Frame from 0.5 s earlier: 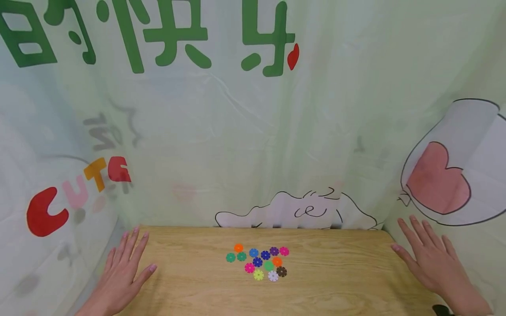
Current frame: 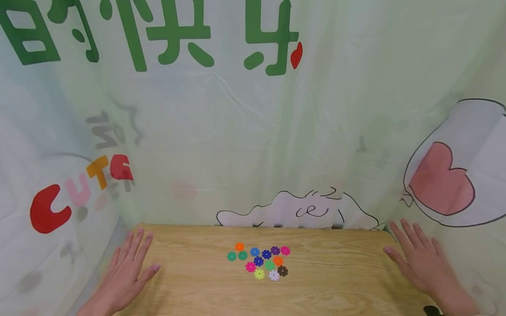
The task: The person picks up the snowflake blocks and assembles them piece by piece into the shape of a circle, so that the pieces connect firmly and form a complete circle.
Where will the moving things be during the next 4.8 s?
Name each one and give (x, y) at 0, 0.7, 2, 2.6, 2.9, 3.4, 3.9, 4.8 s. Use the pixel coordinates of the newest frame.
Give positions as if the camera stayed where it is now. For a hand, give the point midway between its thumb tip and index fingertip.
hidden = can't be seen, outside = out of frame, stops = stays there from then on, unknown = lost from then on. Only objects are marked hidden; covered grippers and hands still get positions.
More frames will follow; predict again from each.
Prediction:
pink snowflake block: (251, 267) (251, 267) (252, 269) (260, 259) (258, 255) (262, 254) (263, 257) (257, 252)
white snowflake block: (274, 275) (274, 275) (278, 271) (269, 256) (267, 254) (270, 252) (267, 256) (264, 248)
left hand: (170, 248) (260, 264) (264, 262) (269, 255) (268, 250) (272, 255) (273, 258) (267, 250)
right hand: (396, 234) (288, 268) (286, 272) (279, 256) (279, 256) (281, 251) (282, 254) (284, 247)

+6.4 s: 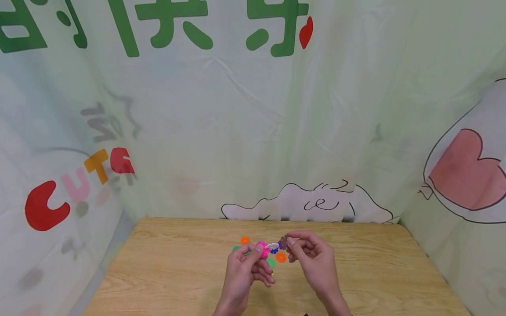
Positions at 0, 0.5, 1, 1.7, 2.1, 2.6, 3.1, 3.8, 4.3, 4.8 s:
pink snowflake block: (263, 249) (264, 250) (264, 250) (266, 251) (265, 252) (268, 260) (262, 274) (257, 270) (258, 270) (266, 272)
white snowflake block: (272, 246) (274, 246) (275, 247) (278, 249) (276, 252) (276, 254) (263, 263) (257, 257) (258, 256) (266, 259)
brown snowflake block: (286, 242) (285, 242) (286, 242) (290, 247) (286, 247) (283, 245) (266, 252) (260, 247) (259, 247) (265, 249)
yellow snowflake block: (271, 274) (271, 274) (271, 274) (271, 274) (271, 274) (271, 274) (271, 274) (273, 275) (272, 276) (286, 244)
right hand: (300, 236) (300, 236) (302, 238) (306, 243) (301, 249) (296, 243) (292, 242) (276, 272) (284, 274) (300, 241)

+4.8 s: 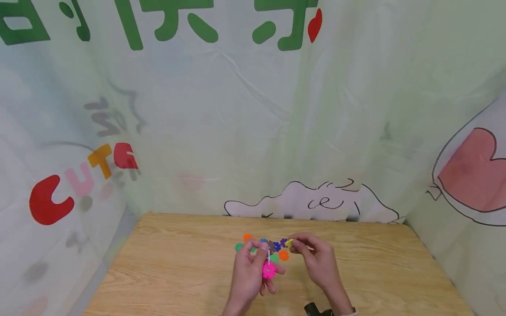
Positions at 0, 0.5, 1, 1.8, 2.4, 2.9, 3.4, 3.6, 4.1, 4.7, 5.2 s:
pink snowflake block: (269, 270) (279, 283) (278, 287) (284, 290) (268, 261) (269, 260) (264, 272) (271, 280) (279, 293) (276, 296) (279, 298)
white snowflake block: (269, 257) (280, 268) (279, 271) (282, 275) (261, 251) (262, 251) (259, 259) (269, 266) (278, 277) (275, 281) (279, 285)
brown snowflake block: (269, 248) (281, 256) (282, 260) (283, 264) (255, 244) (255, 243) (258, 249) (269, 255) (281, 264) (278, 268) (283, 273)
yellow snowflake block: (289, 243) (289, 249) (288, 252) (284, 253) (255, 232) (255, 231) (260, 237) (271, 243) (284, 254) (283, 258) (287, 262)
orange snowflake block: (284, 255) (284, 255) hidden hidden hidden (289, 266) (293, 249) (295, 242) (292, 244) (292, 247) (294, 251)
dark blue snowflake block: (277, 247) (277, 247) (277, 247) (277, 247) (275, 245) (285, 255) (302, 269) stops
left hand: (281, 246) (291, 254) (292, 256) (292, 258) (267, 243) (269, 241) (270, 245) (279, 251) (291, 259) (291, 262) (294, 269)
right hand: (303, 240) (303, 245) (303, 247) (299, 243) (282, 257) (295, 265) (308, 258) (310, 239) (308, 238) (307, 245) (310, 246)

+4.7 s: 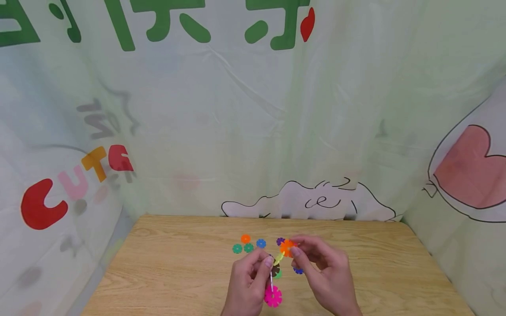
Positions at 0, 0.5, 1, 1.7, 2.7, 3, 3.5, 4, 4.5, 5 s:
pink snowflake block: (273, 297) (276, 298) (271, 299) (276, 294) (281, 274) (279, 270) (281, 266) (285, 258) (286, 256) (286, 251)
white snowflake block: (272, 282) (276, 285) (270, 285) (273, 280) (272, 266) (270, 264) (271, 261) (275, 258) (274, 257) (277, 253)
brown snowflake block: (274, 269) (279, 274) (273, 272) (275, 267) (263, 261) (261, 259) (261, 256) (264, 254) stops
yellow snowflake block: (279, 258) (283, 262) (280, 262) (278, 255) (260, 250) stops
orange snowflake block: (288, 248) (290, 251) (287, 251) (283, 246) (259, 240) (256, 238) (253, 236) stops
light green snowflake block: (278, 275) (278, 275) (278, 275) (278, 275) (273, 276) (272, 276) (284, 252) (290, 255) (298, 258) (288, 263)
left hand: (287, 263) (290, 270) (286, 267) (286, 260) (272, 247) (269, 245) (267, 241) (266, 240) (262, 239) (268, 239)
right hand: (303, 245) (306, 245) (302, 249) (300, 241) (287, 267) (284, 273) (295, 245) (294, 261) (293, 259) (295, 250)

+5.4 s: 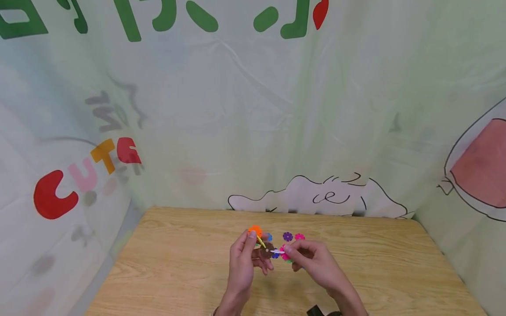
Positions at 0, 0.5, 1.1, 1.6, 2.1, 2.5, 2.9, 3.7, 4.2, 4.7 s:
pink snowflake block: (286, 252) (285, 263) (288, 287) (290, 299) (283, 303) (293, 297) (291, 289) (284, 296) (286, 298) (288, 300)
white snowflake block: (277, 252) (275, 259) (280, 277) (281, 288) (276, 290) (283, 285) (282, 279) (276, 283) (277, 285) (280, 289)
brown snowflake block: (266, 250) (265, 256) (269, 270) (273, 277) (270, 277) (275, 276) (272, 271) (269, 273) (271, 274) (274, 276)
yellow snowflake block: (261, 241) (260, 247) (270, 258) (274, 264) (271, 265) (275, 263) (272, 259) (270, 261) (271, 262) (273, 265)
orange snowflake block: (255, 233) (254, 236) (271, 248) (277, 253) (275, 256) (277, 253) (273, 250) (273, 252) stops
light green snowflake block: (289, 261) (295, 255) (286, 240) (283, 246) (280, 251) (283, 244) (278, 240) (279, 243) stops
dark blue snowflake block: (304, 264) (304, 264) (304, 264) (304, 264) (304, 264) (304, 264) (301, 265) (301, 238) (290, 237) (292, 237)
left hand: (274, 233) (274, 237) (284, 244) (290, 249) (290, 251) (290, 249) (283, 243) (283, 245) (285, 246) (287, 248)
right hand: (296, 250) (303, 247) (300, 237) (298, 244) (295, 246) (301, 235) (311, 253) (315, 235) (306, 232) (307, 231)

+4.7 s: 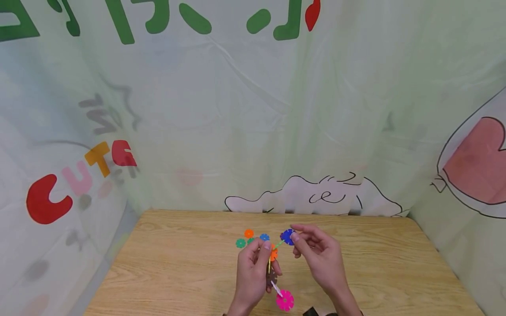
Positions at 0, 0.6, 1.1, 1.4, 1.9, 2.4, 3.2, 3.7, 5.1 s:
pink snowflake block: (285, 300) (284, 302) (281, 304) (279, 305) (280, 300) (277, 288) (283, 261) (289, 259) (290, 245)
white snowflake block: (277, 289) (275, 290) (272, 292) (271, 293) (271, 288) (268, 280) (273, 260) (279, 258) (282, 250)
brown snowflake block: (271, 276) (270, 277) (268, 279) (268, 280) (268, 276) (261, 272) (262, 258) (269, 257) (273, 253)
yellow snowflake block: (270, 265) (268, 266) (266, 268) (265, 268) (265, 264) (257, 259) (257, 250) (261, 250) (264, 251)
orange snowflake block: (273, 254) (272, 255) (272, 256) (271, 258) (269, 254) (259, 248) (253, 241) (256, 240) (254, 247)
light green snowflake block: (279, 245) (278, 245) (277, 248) (277, 249) (275, 246) (263, 237) (252, 230) (255, 230) (250, 236)
dark blue snowflake block: (289, 237) (286, 241) (287, 243) (287, 244) (283, 239) (268, 229) (252, 220) (255, 220) (247, 227)
dark blue snowflake block: (274, 254) (274, 254) (274, 254) (274, 254) (274, 254) (274, 254) (276, 264) (292, 247) (301, 247)
left hand: (284, 248) (283, 248) (284, 249) (284, 250) (281, 247) (268, 242) (262, 236) (267, 239) (263, 233)
right hand: (304, 231) (301, 237) (301, 238) (300, 239) (297, 233) (302, 237) (282, 268) (294, 248) (299, 246)

